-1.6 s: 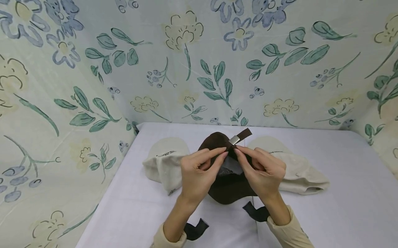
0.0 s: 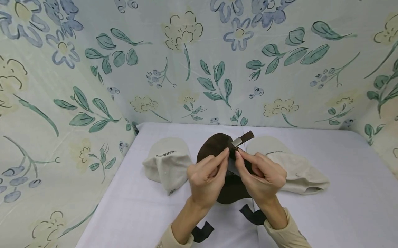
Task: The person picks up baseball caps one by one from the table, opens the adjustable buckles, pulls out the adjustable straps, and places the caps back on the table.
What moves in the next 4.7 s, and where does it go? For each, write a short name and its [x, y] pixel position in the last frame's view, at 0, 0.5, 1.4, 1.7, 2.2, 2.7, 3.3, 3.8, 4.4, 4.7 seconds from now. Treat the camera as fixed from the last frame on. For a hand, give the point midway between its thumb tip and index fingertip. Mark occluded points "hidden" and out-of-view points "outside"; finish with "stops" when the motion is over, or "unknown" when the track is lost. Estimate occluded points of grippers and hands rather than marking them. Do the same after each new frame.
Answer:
left hand: [231, 153] [232, 154] [224, 150] [225, 150] [225, 151] [221, 149] [211, 143] [209, 141] [211, 142] [213, 145]
right hand: [243, 153] [249, 150] [259, 143] [259, 143] [259, 144] [258, 145] [257, 147] [254, 153] [252, 161] [253, 168]

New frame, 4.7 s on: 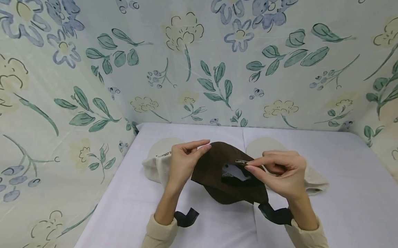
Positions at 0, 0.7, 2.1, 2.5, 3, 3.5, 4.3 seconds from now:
dark brown baseball cap: [228, 174] [229, 175] [230, 178] [230, 179] [231, 180] [231, 179] [237, 182]
left hand: [213, 145] [216, 148] [217, 149] [219, 153] stops
right hand: [253, 168] [254, 179] [258, 203] [258, 209] [258, 209] [257, 210] [246, 160]

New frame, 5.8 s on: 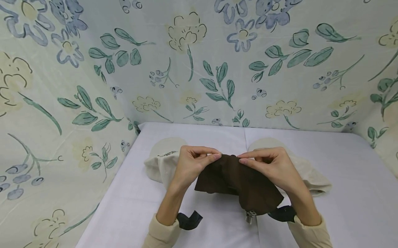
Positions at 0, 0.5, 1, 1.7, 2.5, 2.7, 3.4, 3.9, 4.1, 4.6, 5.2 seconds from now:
dark brown baseball cap: [239, 182] [236, 179] [235, 178] [230, 170] [222, 147] [221, 146] [220, 161] stops
left hand: [224, 156] [223, 155] [222, 154] [219, 147] [215, 129] [215, 128] [213, 145] [215, 154] [214, 157] stops
right hand: [244, 161] [243, 160] [241, 158] [237, 152] [232, 132] [231, 131] [228, 147] [229, 157] [229, 159] [228, 161] [228, 163]

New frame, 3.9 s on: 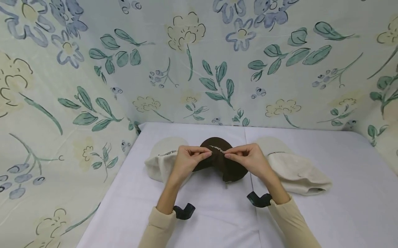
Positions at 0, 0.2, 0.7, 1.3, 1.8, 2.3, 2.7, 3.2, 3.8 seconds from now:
left hand: [214, 153] [214, 156] [214, 158] [214, 159] [214, 160] [215, 160] [222, 160] [230, 159] [244, 160]
right hand: [229, 155] [228, 158] [227, 160] [228, 162] [227, 163] [229, 162] [236, 162] [244, 161] [263, 159]

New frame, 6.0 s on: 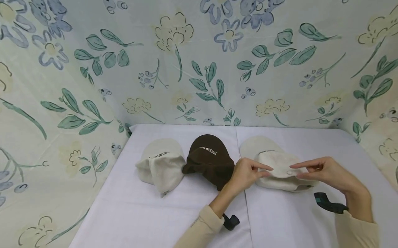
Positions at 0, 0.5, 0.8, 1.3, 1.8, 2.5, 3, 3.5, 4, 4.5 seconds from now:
cream baseball cap: [279, 166] [279, 166] [279, 167] [278, 166] [279, 166] [279, 166] [279, 167] [280, 171] [283, 175] [286, 178]
left hand: [276, 173] [277, 176] [278, 176] [277, 176] [277, 175] [278, 174] [277, 171] [275, 166] [276, 163] [276, 161]
right hand: [300, 172] [297, 175] [296, 176] [296, 176] [296, 174] [296, 173] [297, 171] [298, 167] [302, 164] [304, 161]

